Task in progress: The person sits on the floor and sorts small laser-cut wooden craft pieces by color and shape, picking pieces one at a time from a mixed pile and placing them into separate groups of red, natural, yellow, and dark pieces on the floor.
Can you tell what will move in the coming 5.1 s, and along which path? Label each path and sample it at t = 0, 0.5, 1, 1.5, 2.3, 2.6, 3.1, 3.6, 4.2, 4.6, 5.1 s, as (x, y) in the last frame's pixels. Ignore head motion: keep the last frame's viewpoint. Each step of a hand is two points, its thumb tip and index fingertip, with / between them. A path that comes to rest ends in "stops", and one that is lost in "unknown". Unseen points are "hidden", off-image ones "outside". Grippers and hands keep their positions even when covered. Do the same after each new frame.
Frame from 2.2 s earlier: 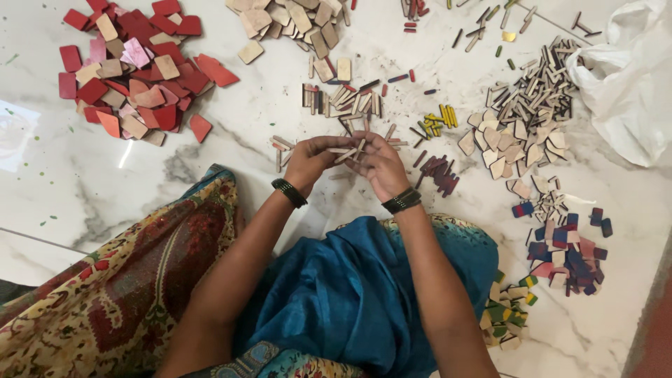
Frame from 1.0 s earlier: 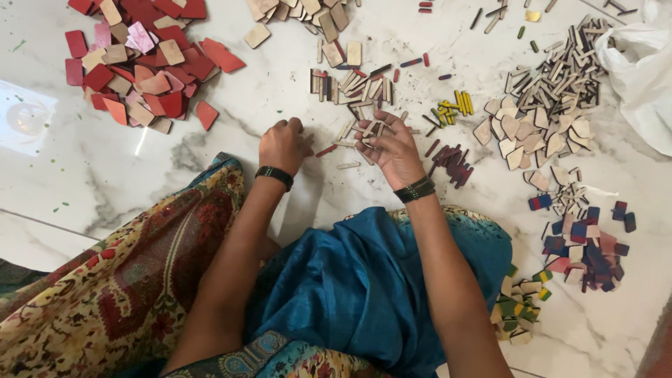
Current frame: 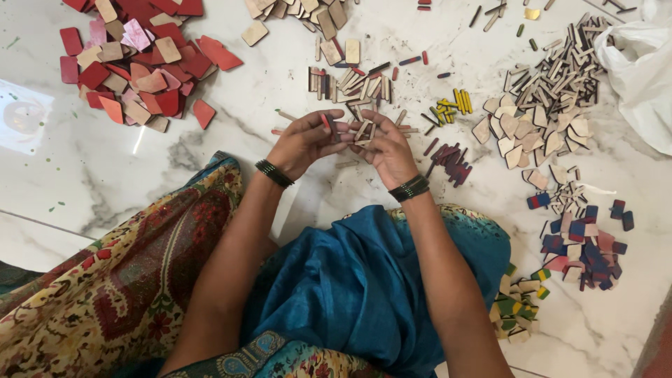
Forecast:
bunch of natural wooden sticks: (365, 132) (366, 131) (366, 132) (359, 137) (410, 113) (418, 109) (404, 114) (398, 111) (390, 111) (386, 113) (382, 118)
red and blue wooden stick: (326, 123) (329, 119) (337, 122) (346, 119) (361, 113) hidden hidden hidden hidden hidden hidden
left hand: (325, 128)/(339, 116) (325, 127)/(337, 110) (332, 131)/(340, 114) (343, 132)/(354, 107) (365, 124)/(368, 97) (387, 64)/(382, 29) (395, 123)/(407, 101) (383, 119)/(388, 102) (379, 118)/(383, 110) (374, 119)/(379, 102) (380, 126)/(379, 108)
right hand: (370, 142)/(365, 114) (374, 146)/(366, 110) (369, 139)/(363, 112) (364, 149)/(356, 119) (413, 127)/(416, 90) (418, 126)/(423, 88) (406, 133)/(409, 91) (402, 123)/(406, 91) (389, 125)/(400, 100) (394, 125)/(400, 97) (397, 127)/(397, 99)

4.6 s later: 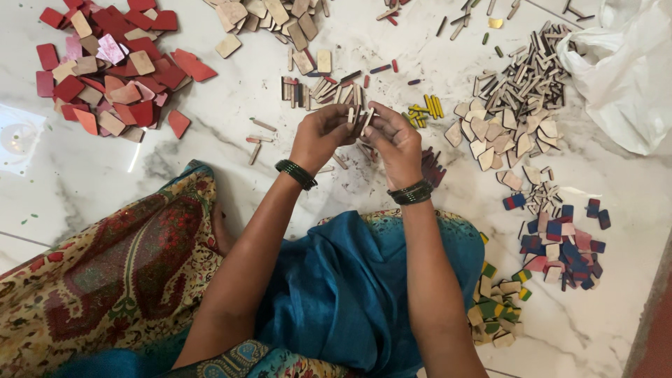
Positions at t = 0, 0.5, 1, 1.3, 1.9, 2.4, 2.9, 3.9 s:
bunch of natural wooden sticks: (360, 120) (356, 125) (352, 131) (351, 126) hidden hidden hidden hidden
left hand: (348, 126)/(353, 110) (355, 133)/(353, 115) (343, 133)/(354, 119) (337, 130)/(351, 111) (369, 137)/(367, 104) (286, 150)/(285, 137) (300, 162)/(301, 155) (297, 106)/(294, 90)
right hand: (368, 131)/(372, 104) (371, 133)/(370, 106) (367, 130)/(369, 109) (381, 122)/(377, 105) (535, 127)/(497, 101) (447, 100)/(444, 87) (378, 138)/(377, 130) (373, 132)/(373, 125)

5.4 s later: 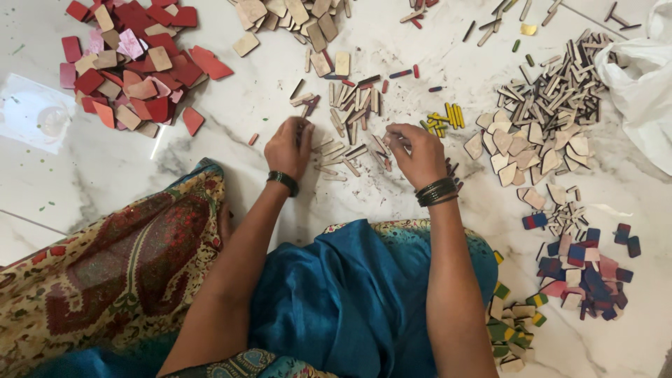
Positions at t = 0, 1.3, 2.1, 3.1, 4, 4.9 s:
natural rectangular wooden tile: (342, 63) (329, 99) hidden hidden hidden hidden
left hand: (310, 124)/(305, 123) (325, 130)/(316, 97) (337, 119)/(321, 92) (344, 112)/(335, 75) (306, 61)/(303, 31) (272, 93)/(273, 92)
right hand: (387, 139)/(389, 129) (386, 136)/(388, 125) (388, 133)/(389, 123) (388, 134)/(390, 124) (390, 137)/(393, 128) (404, 139)/(407, 131)

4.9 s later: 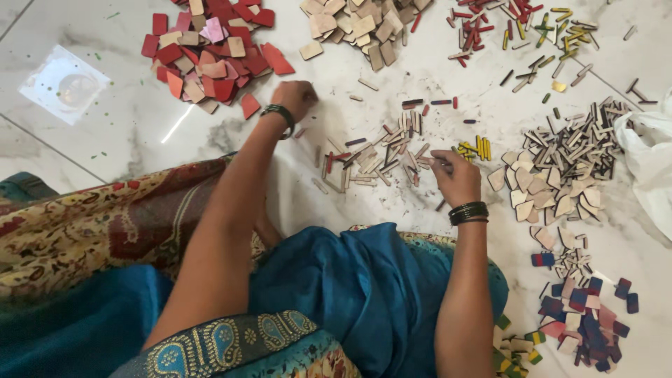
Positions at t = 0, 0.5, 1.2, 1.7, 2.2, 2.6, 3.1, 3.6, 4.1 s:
small bunch of dark-edged sticks: hidden hidden hidden hidden hidden hidden (413, 147) (441, 142) (450, 141)
left hand: (319, 99)/(319, 97) (344, 107)/(341, 98) (354, 107)/(355, 102) (336, 110)/(347, 107) (345, 122)/(355, 105) (349, 116)/(349, 107) (403, 145)/(412, 134) (398, 138)/(404, 131) (398, 145)/(402, 137)
right hand: (431, 162)/(434, 156) (427, 162)/(431, 156) (418, 160)/(421, 153) (420, 159)/(422, 152) (420, 159)/(422, 151) (406, 159)/(408, 150) (411, 155)/(409, 128) (442, 149)/(449, 121) (453, 141)/(450, 123)

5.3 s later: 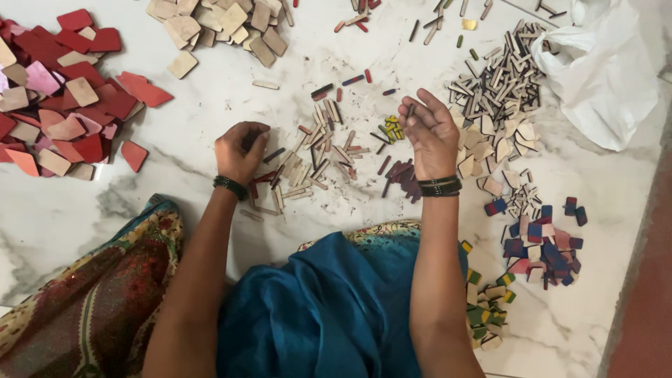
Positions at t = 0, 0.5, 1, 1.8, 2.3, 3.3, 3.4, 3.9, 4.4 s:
bunch of red and natural sticks: hidden hidden (265, 176) (276, 135) (270, 140) (283, 119) (282, 111) (206, 174) (264, 151)
left hand: (263, 134)/(264, 128) (272, 142)/(270, 131) (265, 182)/(252, 147) (270, 132)/(268, 124) (275, 138)/(275, 128) (281, 119)/(287, 116) (275, 107)/(280, 108) (198, 179)/(218, 155) (250, 148)/(257, 143)
right hand: (410, 122)/(419, 94) (478, 113)/(491, 101) (343, 168)/(339, 152) (328, 159)/(322, 141) (286, 197)/(278, 180) (340, 133)/(336, 113) (337, 134)/(334, 111) (328, 154)/(327, 125) (353, 175)/(349, 151)

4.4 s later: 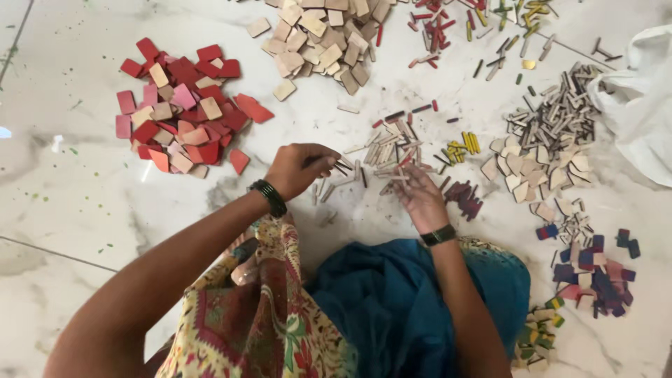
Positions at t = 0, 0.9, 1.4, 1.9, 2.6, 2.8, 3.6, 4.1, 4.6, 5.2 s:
bunch of red and natural sticks: (340, 165) (261, 62) (303, 117) (332, 154) hidden hidden hidden hidden hidden hidden
left hand: (330, 161)/(335, 157) (252, 82)/(250, 61) (111, 69)/(102, 50) (319, 155)/(322, 152) (320, 197)/(327, 184) (314, 198)/(316, 190) (316, 190)/(317, 183) (323, 190)/(323, 180) (331, 190)/(329, 184) (338, 191)/(350, 177)
right hand: (408, 191)/(406, 170) (394, 196)/(393, 181) (394, 196)/(393, 182) (389, 197)/(393, 180) (348, 196)/(346, 179) (351, 199)/(352, 194) (351, 200)/(350, 191) (354, 203)/(353, 184) (357, 205)/(349, 184) (355, 204)/(349, 176)

